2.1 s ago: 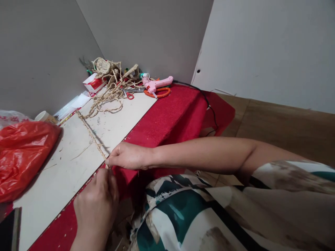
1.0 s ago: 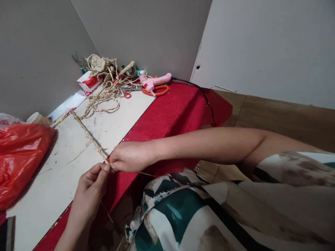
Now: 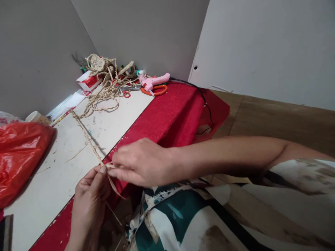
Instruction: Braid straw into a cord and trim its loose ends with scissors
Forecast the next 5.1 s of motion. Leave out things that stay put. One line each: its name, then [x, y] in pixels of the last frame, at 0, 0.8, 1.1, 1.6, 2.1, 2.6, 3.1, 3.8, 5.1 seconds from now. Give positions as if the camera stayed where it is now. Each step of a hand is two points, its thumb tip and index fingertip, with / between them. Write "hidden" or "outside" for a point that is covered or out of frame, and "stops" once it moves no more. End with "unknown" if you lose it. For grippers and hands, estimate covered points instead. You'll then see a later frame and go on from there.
left hand: [108, 167]/[108, 175] [106, 179]/[109, 183] [116, 191]/[119, 185] [109, 167]/[113, 169] [105, 165]/[104, 159] [111, 168]/[110, 175] [112, 165]/[111, 173] [111, 165]/[111, 169] [101, 184]/[103, 179]
right hand: [109, 176]/[118, 171] [109, 167]/[111, 176] [107, 172]/[110, 179] [107, 169]/[113, 178] [111, 169]/[113, 179] [115, 168]/[118, 176] [117, 169]/[120, 174] [105, 161]/[113, 161] [109, 170]/[110, 177]

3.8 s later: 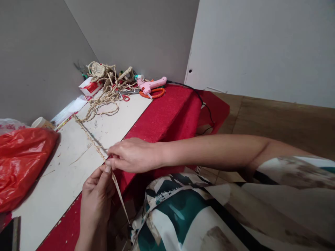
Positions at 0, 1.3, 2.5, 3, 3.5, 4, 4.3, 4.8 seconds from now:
left hand: [113, 167]/[113, 170] [104, 185]/[105, 180] [115, 165]/[115, 172] [115, 168]/[115, 171] [118, 171]/[118, 172] [134, 190]/[136, 191] [110, 175]/[109, 169] [114, 170]/[116, 166]
right hand: [107, 163]/[114, 163] [111, 171]/[112, 178] [121, 176]/[121, 174] [109, 165]/[117, 163] [113, 170]/[125, 172] [117, 172]/[117, 182] [114, 171]/[117, 179] [118, 173]/[120, 179]

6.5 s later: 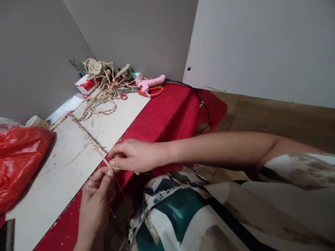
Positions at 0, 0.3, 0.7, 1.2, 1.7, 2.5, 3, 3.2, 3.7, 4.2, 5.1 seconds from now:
braided straw cord: [91, 140] [91, 140] [92, 140] [92, 144] [90, 138] [83, 140] [88, 141] [79, 135] [71, 141] [75, 142] [96, 116]
left hand: [114, 170]/[114, 170] [116, 172]/[118, 172] [112, 184]/[112, 192] [132, 191]/[133, 193] [109, 170]/[117, 159] [111, 157]/[114, 165] [106, 153]/[112, 161] [96, 148]/[104, 155] [55, 146]/[62, 144] [76, 142]/[81, 139] [70, 140]/[78, 141]
right hand: [111, 163]/[114, 168] [111, 171]/[125, 172] [116, 171]/[123, 175] [117, 178]/[124, 180] [117, 168]/[122, 170] [97, 116]/[95, 119] [67, 123]/[72, 119] [58, 117]/[62, 113] [26, 135]/[35, 134] [61, 137]/[57, 139] [68, 55]/[66, 59]

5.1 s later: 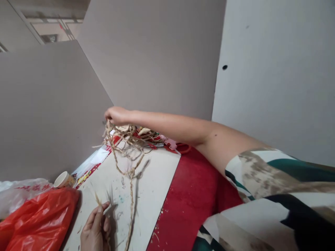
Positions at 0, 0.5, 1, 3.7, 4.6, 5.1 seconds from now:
braided straw cord: [130, 174] [104, 171] [124, 176] [125, 170] [126, 173] [125, 173]
thin straw strand: hidden hidden hidden [153, 177] [125, 210] [126, 193]
left hand: [103, 206]/[107, 205] [103, 208]/[106, 208] [100, 211]/[103, 212] [126, 216]/[128, 227] [121, 221]/[121, 216] [111, 211]/[112, 209]

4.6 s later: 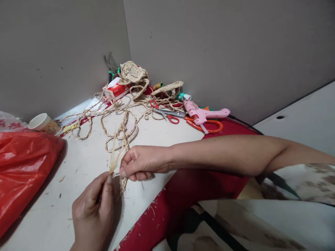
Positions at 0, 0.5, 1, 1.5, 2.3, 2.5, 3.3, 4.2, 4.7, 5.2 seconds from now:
braided straw cord: [124, 134] [123, 134] [123, 136] [125, 136] [127, 138] stops
thin straw strand: [118, 175] [122, 157] [125, 168] [122, 173] [116, 183] [117, 183] [118, 182] [116, 175] stops
left hand: [110, 183]/[110, 177] [99, 173]/[101, 169] [117, 176]/[119, 179] [131, 188]/[133, 204] [109, 180]/[109, 183] [120, 186]/[123, 187] [115, 174]/[115, 178] [116, 177]/[112, 177] stops
right hand: [120, 178]/[126, 178] [126, 165]/[128, 165] [132, 167]/[133, 172] [132, 180]/[138, 183] [121, 191]/[126, 195] [135, 192]/[135, 194] [125, 195]/[130, 190] [120, 190]/[122, 185] [121, 188]/[121, 184] [124, 183]/[126, 183]

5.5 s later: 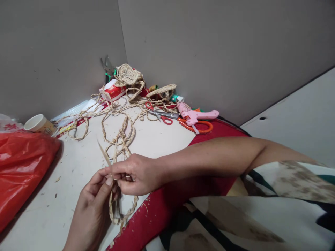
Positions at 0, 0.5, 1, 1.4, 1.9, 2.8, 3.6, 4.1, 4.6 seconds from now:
left hand: [115, 177]/[115, 167] [109, 184]/[108, 181] [115, 184]/[111, 186] [116, 186]/[115, 182] [118, 186]/[117, 186] [120, 188]/[121, 189] [116, 190]/[107, 185] [114, 186]/[103, 184] [116, 198]/[111, 188]
right hand: [123, 184]/[125, 184] [119, 177]/[123, 175] [120, 184]/[116, 184] [121, 185]/[113, 183] [121, 190]/[117, 188] [116, 179]/[118, 178] [116, 182]/[117, 181] [114, 182]/[114, 180] [117, 188]/[122, 184]

